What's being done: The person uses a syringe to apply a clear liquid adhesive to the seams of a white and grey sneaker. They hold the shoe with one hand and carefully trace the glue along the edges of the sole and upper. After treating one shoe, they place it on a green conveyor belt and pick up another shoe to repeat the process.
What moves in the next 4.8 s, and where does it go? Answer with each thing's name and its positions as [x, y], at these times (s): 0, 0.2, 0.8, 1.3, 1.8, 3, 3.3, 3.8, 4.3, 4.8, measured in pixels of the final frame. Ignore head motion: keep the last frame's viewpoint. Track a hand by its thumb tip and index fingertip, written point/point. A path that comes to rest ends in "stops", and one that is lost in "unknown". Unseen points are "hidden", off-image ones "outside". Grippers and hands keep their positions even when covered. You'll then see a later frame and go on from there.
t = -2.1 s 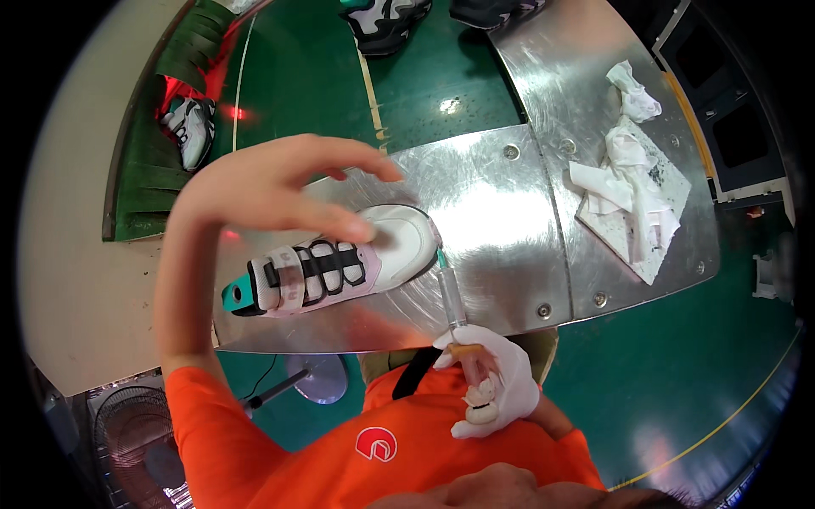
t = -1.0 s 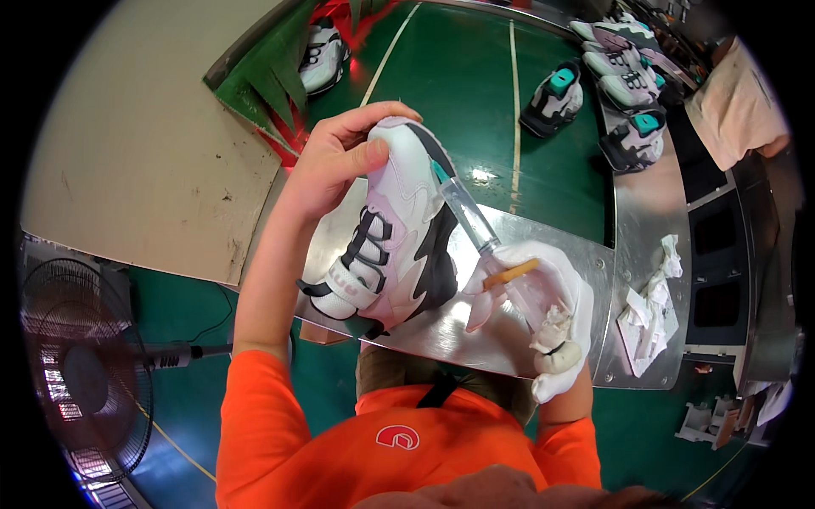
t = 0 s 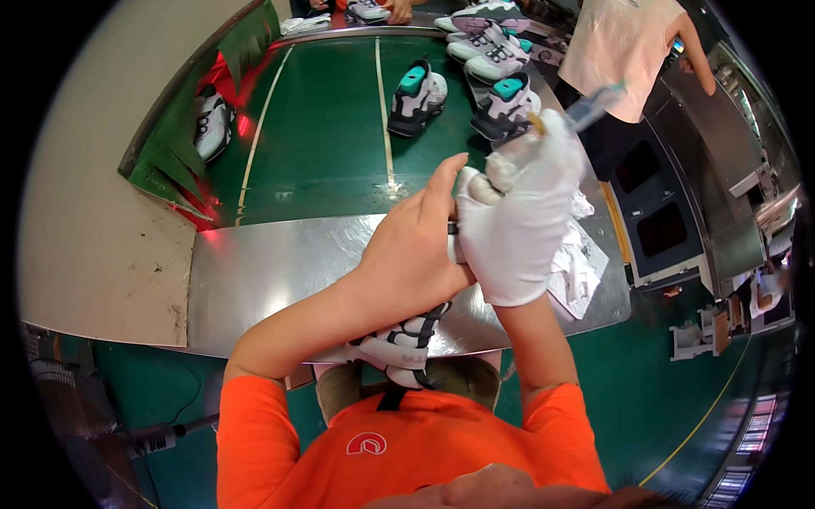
clear glue syringe with green tip: [567, 123] [606, 165] [532, 265] [506, 221] [458, 211] [410, 210] [421, 207] [536, 240] [434, 171] [463, 194]
white and grey sneaker: [410, 318] [427, 311] [429, 311] [391, 297] [345, 296] [340, 293] [346, 292] [337, 297] [326, 301] [329, 296]
left hand: [484, 270]/[460, 159] [490, 275]/[485, 168] [438, 343]/[447, 249] [370, 363]/[397, 334] [298, 331]/[311, 316] [307, 327]/[320, 310] [298, 336]/[316, 309] [311, 337]/[316, 326] [313, 339]/[318, 326] [312, 333]/[321, 320]
right hand: [484, 174]/[556, 113] [539, 202]/[589, 157] [504, 278]/[535, 253] [466, 245]/[508, 208] [458, 281]/[433, 230] [439, 268]/[403, 257] [438, 269]/[399, 224] [495, 297]/[531, 240] [422, 244]/[418, 170] [446, 258]/[447, 195]

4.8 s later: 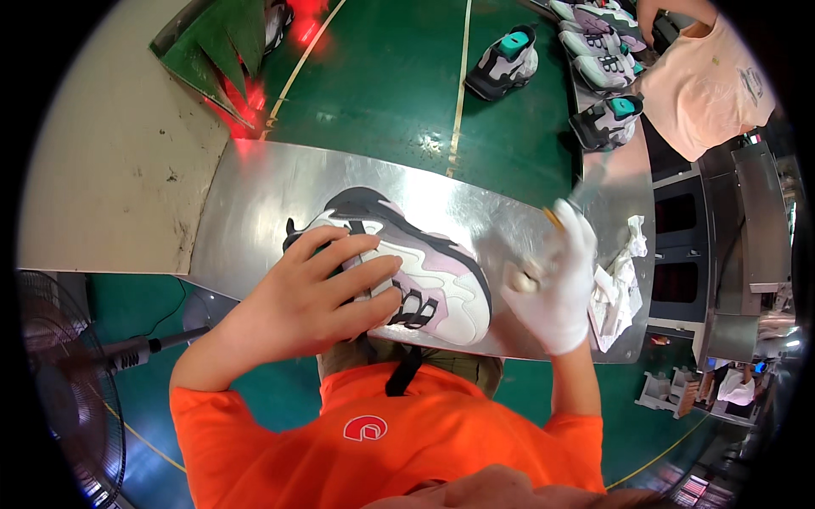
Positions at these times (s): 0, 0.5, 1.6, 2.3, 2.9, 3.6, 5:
clear glue syringe with green tip: [573, 206] [594, 309] [591, 319] [599, 311] [560, 346] [565, 351] [593, 337]
white and grey sneaker: [397, 270] [410, 150] [338, 15] stops
white and grey sneaker: [502, 65] [502, 65] [485, 71] [429, 275] [428, 283] [429, 289] [433, 292]
left hand: [361, 305]/[381, 296] [342, 149]/[383, 135] [519, 57]/[490, 32] [405, 331]/[418, 331] [401, 336]/[412, 339] [400, 343]/[421, 343] [403, 348]/[415, 336]
right hand: [523, 259]/[564, 204] [551, 325]/[596, 303] [549, 325]/[595, 307] [559, 350]/[594, 311] [617, 426]/[560, 338] [623, 416]/[564, 343] [551, 366]/[591, 330]

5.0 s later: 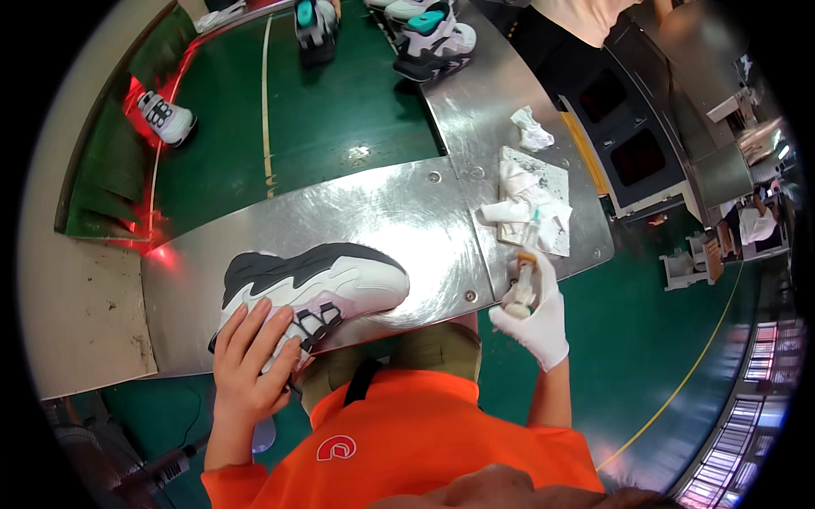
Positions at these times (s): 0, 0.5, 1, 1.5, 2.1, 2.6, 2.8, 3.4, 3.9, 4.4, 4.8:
clear glue syringe with green tip: [527, 257] [539, 268] [464, 282] [440, 276] [467, 291] [466, 300] [466, 305] [469, 310] [461, 315] [440, 311] [414, 300]
white and grey sneaker: [316, 295] [310, 293] [309, 293] [305, 292] [314, 293] [315, 299] [315, 297] [313, 299] [314, 299] [322, 272] [323, 242]
left hand: [294, 357]/[291, 342] [298, 354]/[297, 344] [299, 350]/[301, 346] [301, 353]/[303, 350] [299, 355]/[299, 348] [315, 366]/[303, 350] [316, 372]/[303, 350] [318, 369]/[307, 350] [320, 370]/[312, 352] [302, 343]/[298, 305] [288, 290]/[281, 223]
right hand: [493, 311]/[524, 251] [526, 331]/[540, 262] [582, 335]/[466, 267] [561, 316]/[441, 264] [572, 335]/[474, 280] [556, 352]/[467, 298] [550, 354]/[462, 307] [557, 372]/[470, 309] [525, 408]/[470, 309] [456, 427]/[440, 314] [410, 386]/[402, 312]

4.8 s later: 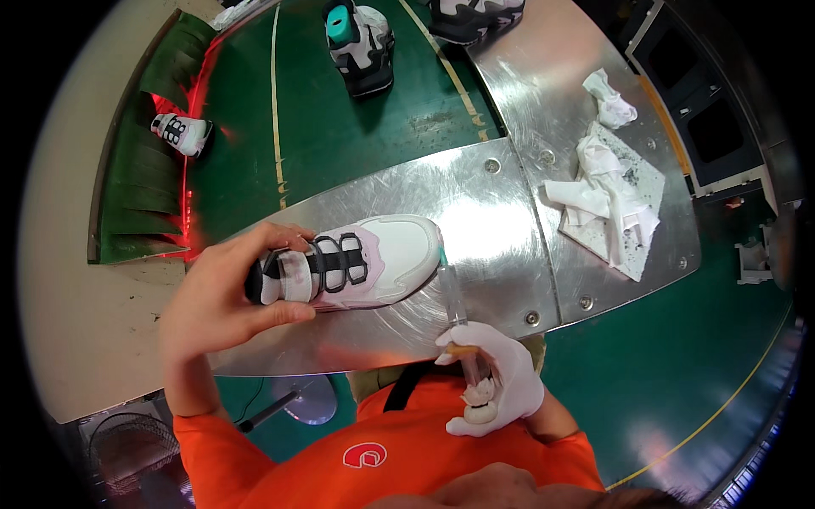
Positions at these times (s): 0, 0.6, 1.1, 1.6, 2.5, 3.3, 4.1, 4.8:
clear glue syringe with green tip: [461, 324] [469, 321] [263, 289] [250, 235] [317, 251] [612, 10] outside [606, 230]
white and grey sneaker: [346, 265] [336, 268] [200, 329] [232, 277] [235, 269] [329, 339] [350, 357] [242, 264]
left hand: [308, 324]/[296, 246] [426, 256]/[433, 233] [196, 238]/[222, 171] [185, 228]/[205, 204] [189, 221]/[211, 207] [451, 254]/[368, 84] [485, 301]/[457, 108] [263, 176]/[285, 115]
right hand: [447, 420]/[445, 341] [465, 428]/[468, 329] [423, 504]/[301, 263] [293, 327]/[277, 218] [356, 341]/[349, 237] [489, 123]/outside [512, 459]/outside [553, 298]/[609, 219]

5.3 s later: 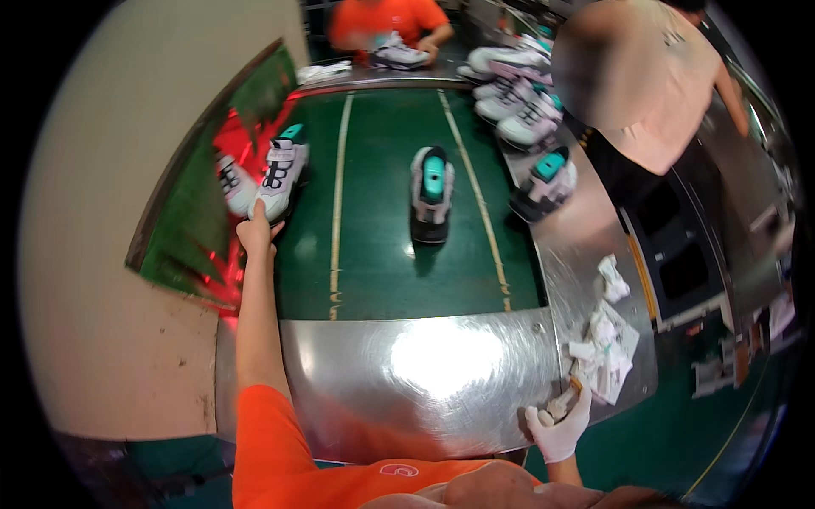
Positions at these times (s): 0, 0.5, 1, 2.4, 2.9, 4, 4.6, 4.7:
clear glue syringe with green tip: [576, 384] [618, 358] [634, 325] [533, 424] [549, 428] [545, 445] [549, 454] [545, 455]
white and grey sneaker: [432, 192] [432, 192] [439, 201] [420, 414] [424, 422] stops
left hand: [258, 198]/[262, 208] [395, 145]/[358, 136] [430, 219]/[418, 189] [392, 460]/[401, 459] [393, 468]/[405, 465] [395, 479]/[411, 470] stops
right hand: [531, 411]/[579, 376] [580, 401]/[613, 357] [613, 366]/[628, 319] [620, 466]/[535, 419] [624, 467]/[548, 423] [606, 495]/[553, 447] outside/[549, 447] outside/[545, 451]

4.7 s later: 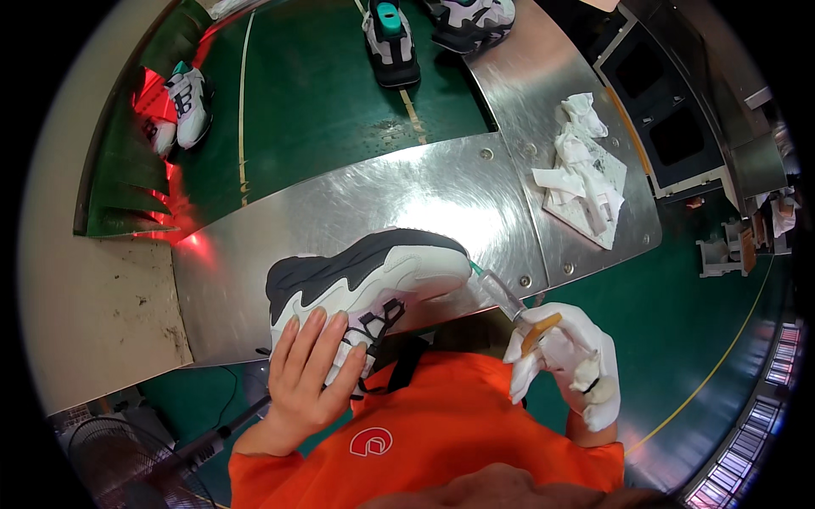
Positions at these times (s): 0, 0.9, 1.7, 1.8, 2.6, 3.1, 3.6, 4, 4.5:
clear glue syringe with green tip: [520, 314] [471, 290] [511, 260] [511, 244] [295, 184] [339, 198] [371, 187] [572, 223] [568, 244]
white and grey sneaker: [362, 288] [371, 226] [343, 231] [332, 235] [277, 238] [279, 232] [291, 225] [314, 221] [217, 82]
left hand: [347, 360]/[358, 346] [320, 293]/[331, 209] [421, 192]/[426, 166] [388, 168]/[401, 130] [191, 197]/[216, 184] [195, 192]/[223, 183] [204, 189]/[231, 181] [245, 210]/[267, 212] [193, 116]/[205, 118]
right hand: [572, 429]/[523, 310] [472, 387]/[458, 303] [576, 399]/[508, 264] [599, 402]/[506, 246] [360, 207]/[317, 178] [413, 223]/[362, 195] [496, 214]/[391, 171] [534, 261]/[575, 212] [532, 256]/[565, 232]

